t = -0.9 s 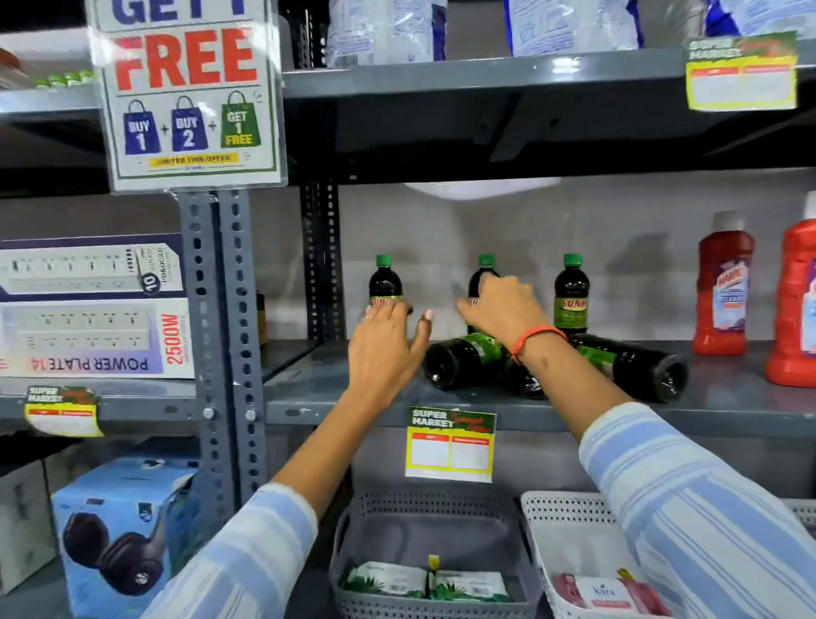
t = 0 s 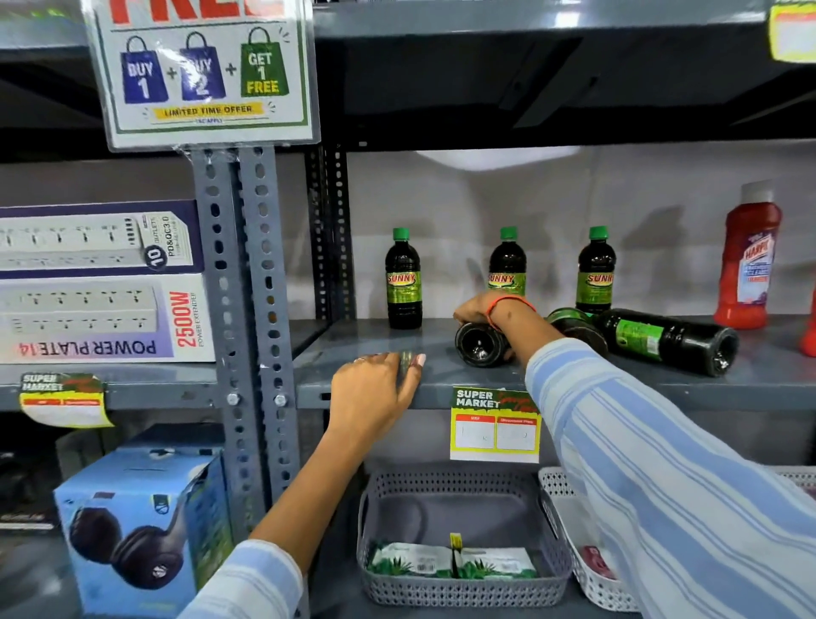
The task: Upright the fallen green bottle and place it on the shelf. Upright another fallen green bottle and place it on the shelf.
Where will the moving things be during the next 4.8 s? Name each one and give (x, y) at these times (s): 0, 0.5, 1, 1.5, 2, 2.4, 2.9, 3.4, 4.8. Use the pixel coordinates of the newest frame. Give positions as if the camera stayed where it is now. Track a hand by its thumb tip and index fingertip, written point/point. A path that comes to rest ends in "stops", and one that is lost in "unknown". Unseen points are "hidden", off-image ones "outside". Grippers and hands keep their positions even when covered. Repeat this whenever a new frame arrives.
dark bottle with green cap and label: (482, 340) (436, 291) (429, 290) (409, 292) (390, 296) stops
dark bottle with green cap and label: (578, 332) (578, 332) (578, 332) (578, 332) (578, 332) (578, 332) (578, 349) (562, 289) (545, 293)
left hand: (418, 356)/(391, 386) (415, 359)/(391, 384) (383, 368)/(360, 379) (380, 365)/(358, 375) (380, 365)/(352, 361) (453, 399)/(427, 362) (536, 376)/(500, 387) (534, 375)/(499, 378) (531, 373)/(501, 370)
right hand: (462, 318)/(480, 321) (407, 322)/(471, 261) (402, 332)/(459, 289) (392, 349)/(408, 323) (355, 348)/(394, 328) (466, 284)/(475, 290) (532, 330)/(543, 334) (529, 319)/(594, 287) (522, 346)/(529, 322)

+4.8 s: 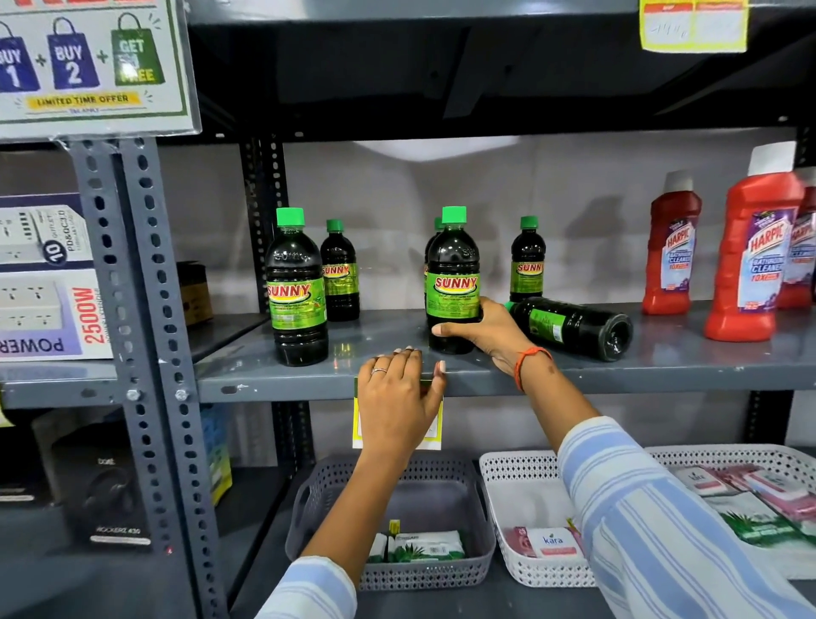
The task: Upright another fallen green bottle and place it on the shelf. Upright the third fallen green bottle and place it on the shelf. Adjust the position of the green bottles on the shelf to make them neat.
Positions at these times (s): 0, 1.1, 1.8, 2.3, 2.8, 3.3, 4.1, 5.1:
dark bottle with green cap and label: (570, 328) (547, 319) (560, 281) (567, 280) (568, 279) (570, 280) (591, 286) (595, 283)
left hand: (435, 362)/(412, 360) (437, 367)/(409, 363) (436, 367)/(409, 365) (436, 368)/(409, 367) (435, 366)/(408, 363) (434, 366)/(407, 361) (499, 367)/(462, 333) (593, 327)/(539, 290)
right hand: (432, 335)/(445, 312) (548, 338)/(570, 310) (534, 309)/(569, 300) (535, 317)/(586, 308) (535, 324)/(587, 305) (547, 332)/(562, 321) (600, 278)/(581, 318) (634, 304)/(634, 296)

